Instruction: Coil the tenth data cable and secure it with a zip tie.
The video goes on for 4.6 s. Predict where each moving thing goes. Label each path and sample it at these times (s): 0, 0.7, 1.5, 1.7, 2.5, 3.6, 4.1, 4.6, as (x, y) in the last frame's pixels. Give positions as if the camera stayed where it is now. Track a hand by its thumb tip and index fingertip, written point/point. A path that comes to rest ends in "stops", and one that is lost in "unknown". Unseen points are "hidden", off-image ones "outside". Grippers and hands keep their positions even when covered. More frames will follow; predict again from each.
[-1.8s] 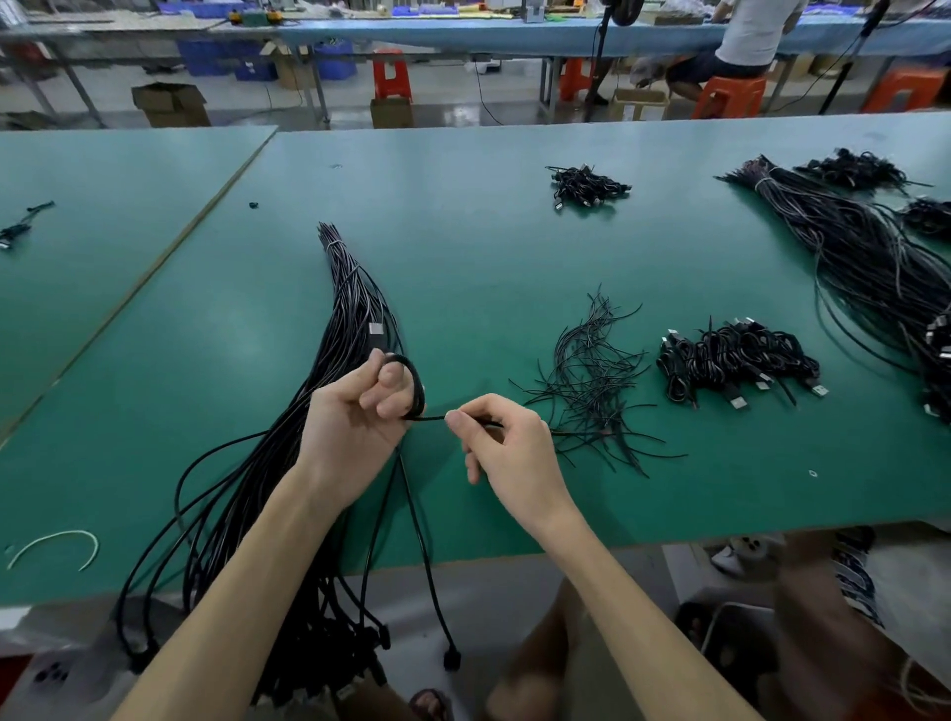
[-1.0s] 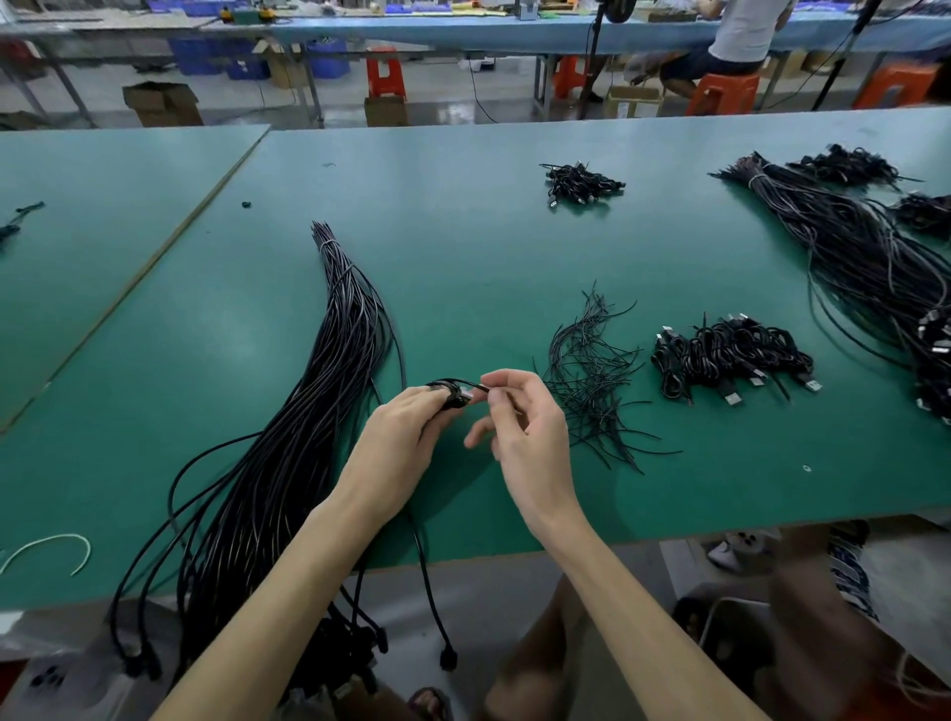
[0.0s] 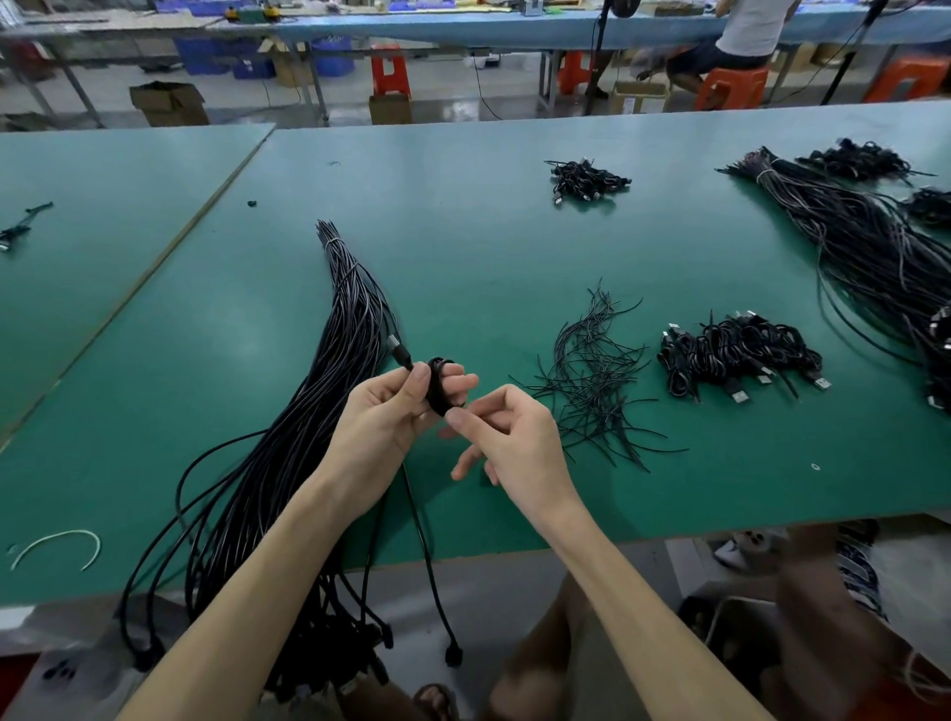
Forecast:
left hand: (424, 363)/(456, 371) (393, 360)/(404, 381) (422, 374)/(447, 396) (427, 374)/(455, 388) (441, 384)/(441, 384) (446, 398)/(452, 406) (443, 390)/(456, 405) (442, 383)/(448, 391)
right hand: (450, 410)/(468, 419) (444, 421)/(454, 425) (460, 408)/(451, 377) (429, 436)/(450, 371) (451, 423)/(463, 368) (462, 421)/(461, 371) (459, 418)/(445, 372) (475, 393)/(473, 371)

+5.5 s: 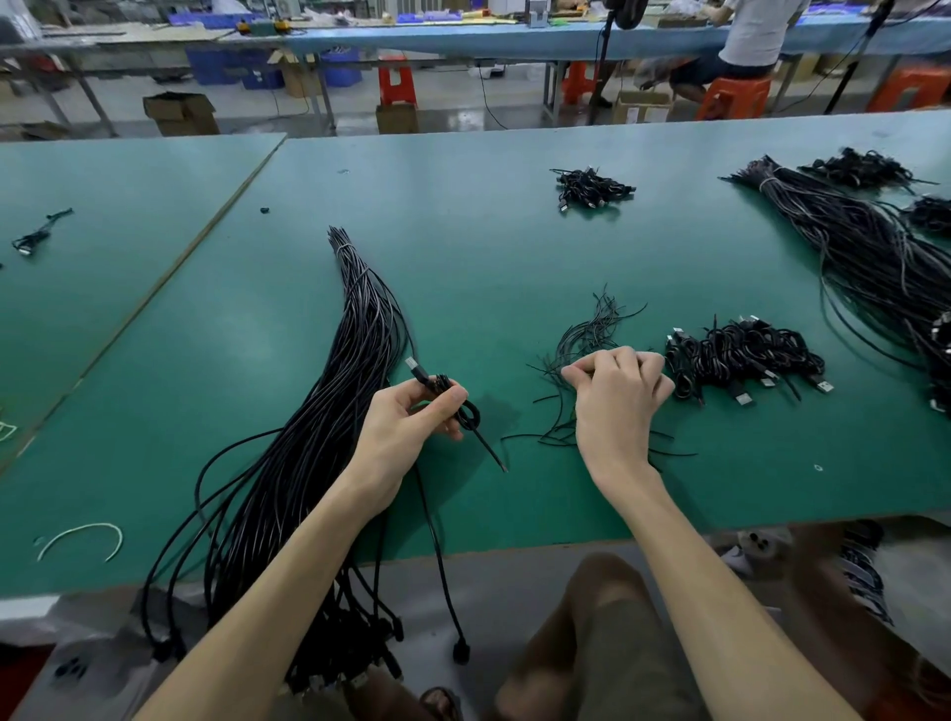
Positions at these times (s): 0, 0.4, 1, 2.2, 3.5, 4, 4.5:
black USB data cable: (453, 401) (454, 385) (476, 376) (469, 368) (482, 383) (506, 375) (510, 371)
thin black twist tie: hidden (559, 375) (547, 363) (478, 375) (484, 387) (490, 378) (496, 378)
left hand: (461, 389)/(462, 396) (458, 371)/(458, 379) (480, 365)/(483, 372) (474, 364)/(483, 366) (478, 378)/(486, 370) (481, 386)/(499, 364) (489, 387)/(485, 381)
right hand: (571, 366)/(579, 372) (561, 370)/(563, 372) (555, 363)/(563, 361) (474, 381)/(485, 350) (482, 393)/(487, 386) (499, 375)/(498, 378) (508, 371)/(501, 373)

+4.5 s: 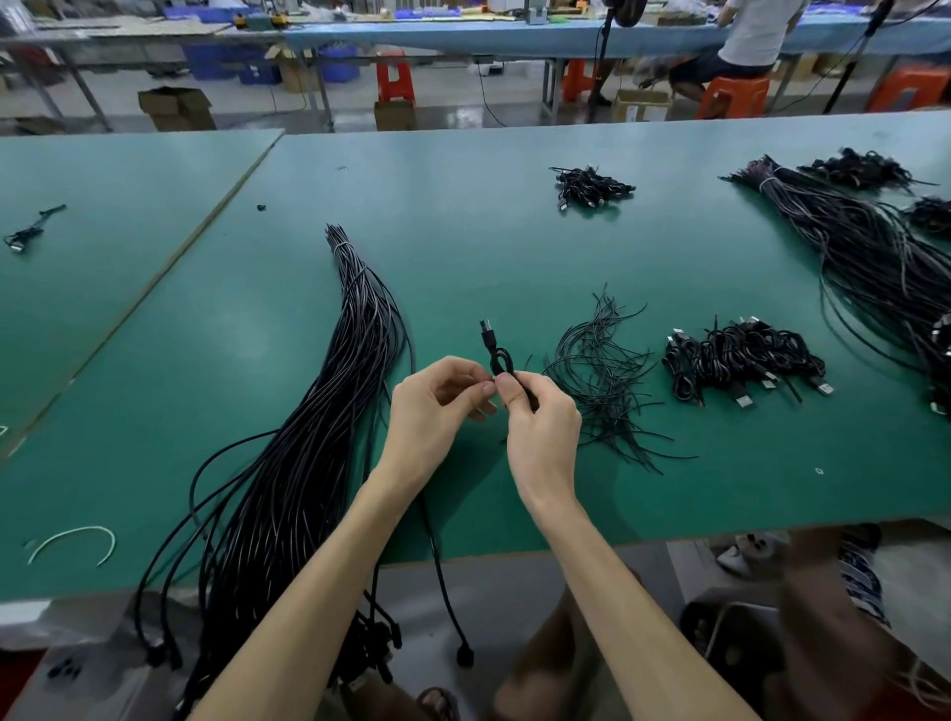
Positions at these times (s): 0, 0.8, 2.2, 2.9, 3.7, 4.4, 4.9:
black USB data cable: (510, 373) (484, 373) (493, 375) (503, 399) (470, 367) (490, 373) (506, 407)
thin black twist tie: (496, 381) (479, 383) (482, 378) (497, 397) (466, 368) (483, 381) (500, 407)
left hand: (489, 389)/(485, 383) (473, 375)/(478, 397) (471, 374)/(474, 391) (491, 395)/(487, 415) (460, 368)/(457, 391) (481, 381)/(474, 407) (493, 405)/(484, 429)
right hand: (508, 373)/(501, 374) (488, 386)/(478, 365) (487, 385)/(485, 365) (510, 389)/(507, 376) (493, 378)/(489, 357) (494, 389)/(497, 370) (572, 352)/(501, 357)

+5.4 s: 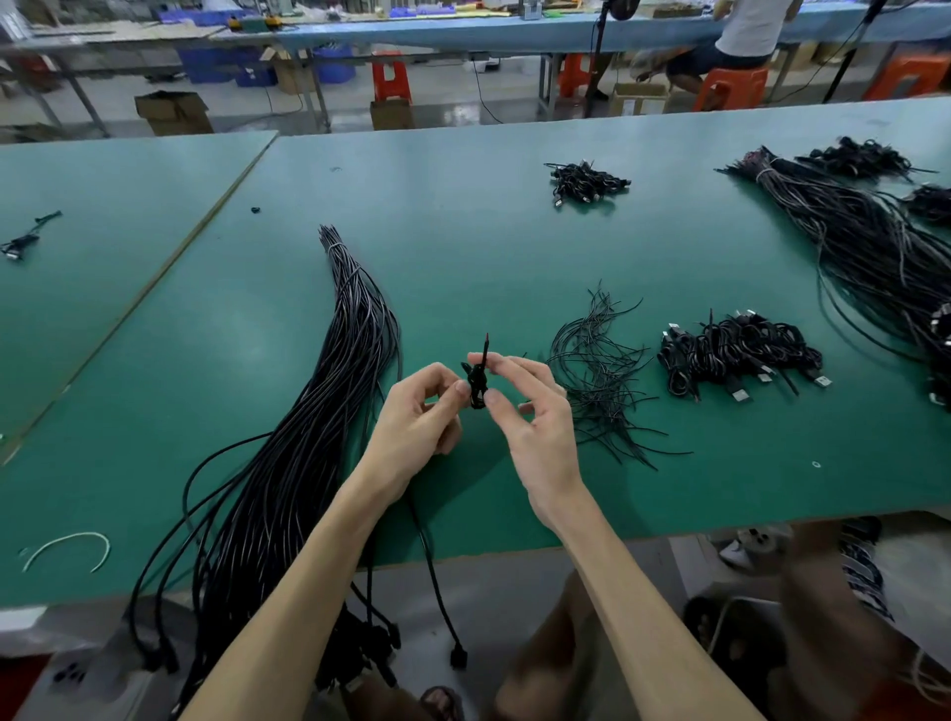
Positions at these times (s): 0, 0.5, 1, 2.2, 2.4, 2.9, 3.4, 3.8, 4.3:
black USB data cable: (477, 384) (461, 384) (474, 382) (465, 388) (464, 392) (453, 385) (464, 389) stops
thin black twist tie: (471, 387) (452, 370) (466, 392) (460, 390) (458, 391) (449, 386) (454, 387) (461, 388) (462, 378)
left hand: (464, 381)/(460, 405) (450, 364)/(441, 391) (466, 395)/(450, 412) (456, 388)/(443, 408) (453, 386)/(434, 409) (445, 383)/(432, 409) (449, 403)/(440, 417) (458, 392)/(448, 413) (461, 379)/(456, 406)
right hand: (485, 392)/(475, 353) (453, 404)/(470, 400) (473, 406)/(486, 389) (467, 399)/(472, 360) (465, 401)/(473, 350) (460, 395)/(462, 364) (468, 403)/(465, 381) (476, 407)/(465, 382) (481, 403)/(465, 380)

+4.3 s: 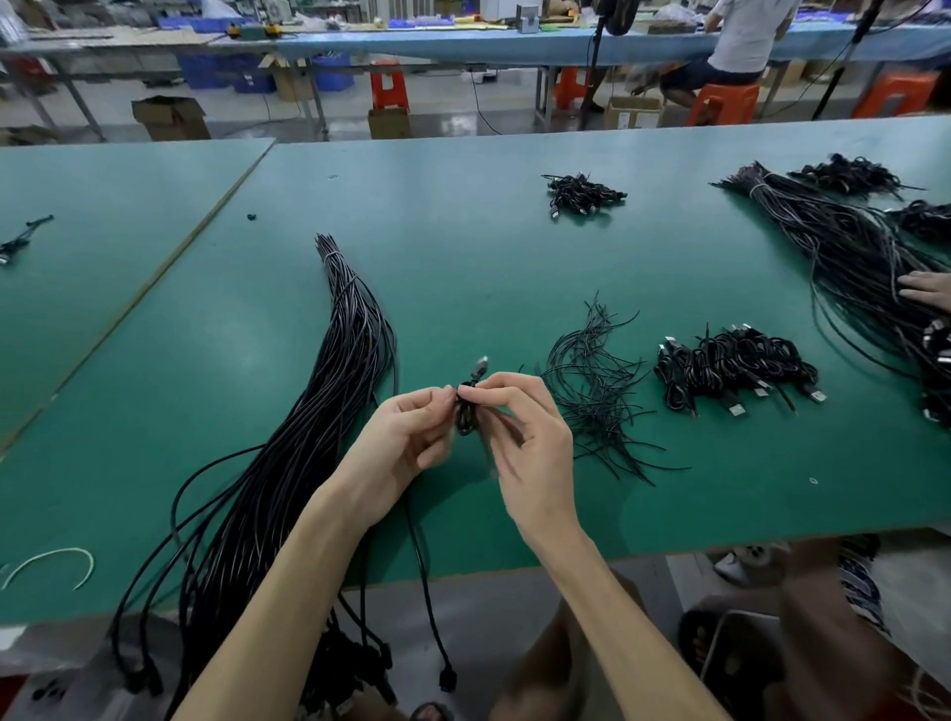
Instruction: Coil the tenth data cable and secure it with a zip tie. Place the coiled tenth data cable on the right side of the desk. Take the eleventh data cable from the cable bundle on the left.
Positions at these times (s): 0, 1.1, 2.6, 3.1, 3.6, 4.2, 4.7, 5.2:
black USB data cable: (467, 406) (463, 411) (666, 384) (701, 383) (683, 379) stops
black USB data cable: hidden hidden hidden hidden hidden (397, 426) (464, 394) (512, 397)
left hand: (458, 393)/(452, 420) (464, 402)/(483, 412) (668, 376)/(644, 374) (665, 386)/(679, 381) (483, 333)/(498, 328) (412, 391)/(391, 403) (461, 358)/(461, 377) (485, 404)/(480, 461)

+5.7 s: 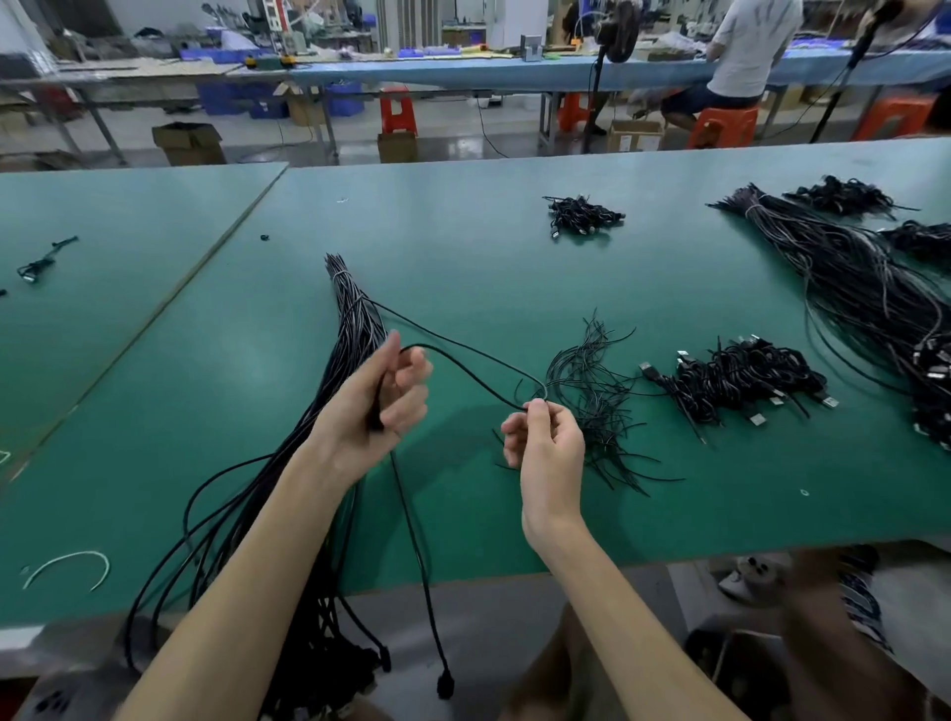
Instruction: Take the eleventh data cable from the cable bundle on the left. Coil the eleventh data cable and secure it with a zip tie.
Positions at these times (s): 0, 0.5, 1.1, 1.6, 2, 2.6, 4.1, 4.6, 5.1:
left hand: (401, 334)/(420, 362) (378, 337)/(386, 349) (386, 344)/(396, 345) (388, 349)/(394, 357) (378, 349)/(399, 330) (387, 353)/(406, 347) (445, 419)/(424, 467) (474, 415)/(495, 434) (442, 380)/(460, 375)
right hand: (538, 404)/(520, 417) (525, 415)/(524, 430) (526, 415)/(519, 430) (518, 401)/(506, 417) (481, 409)/(529, 365) (480, 420)/(478, 405) (481, 430)/(470, 417) (490, 417)/(486, 411) (462, 422)/(452, 418)

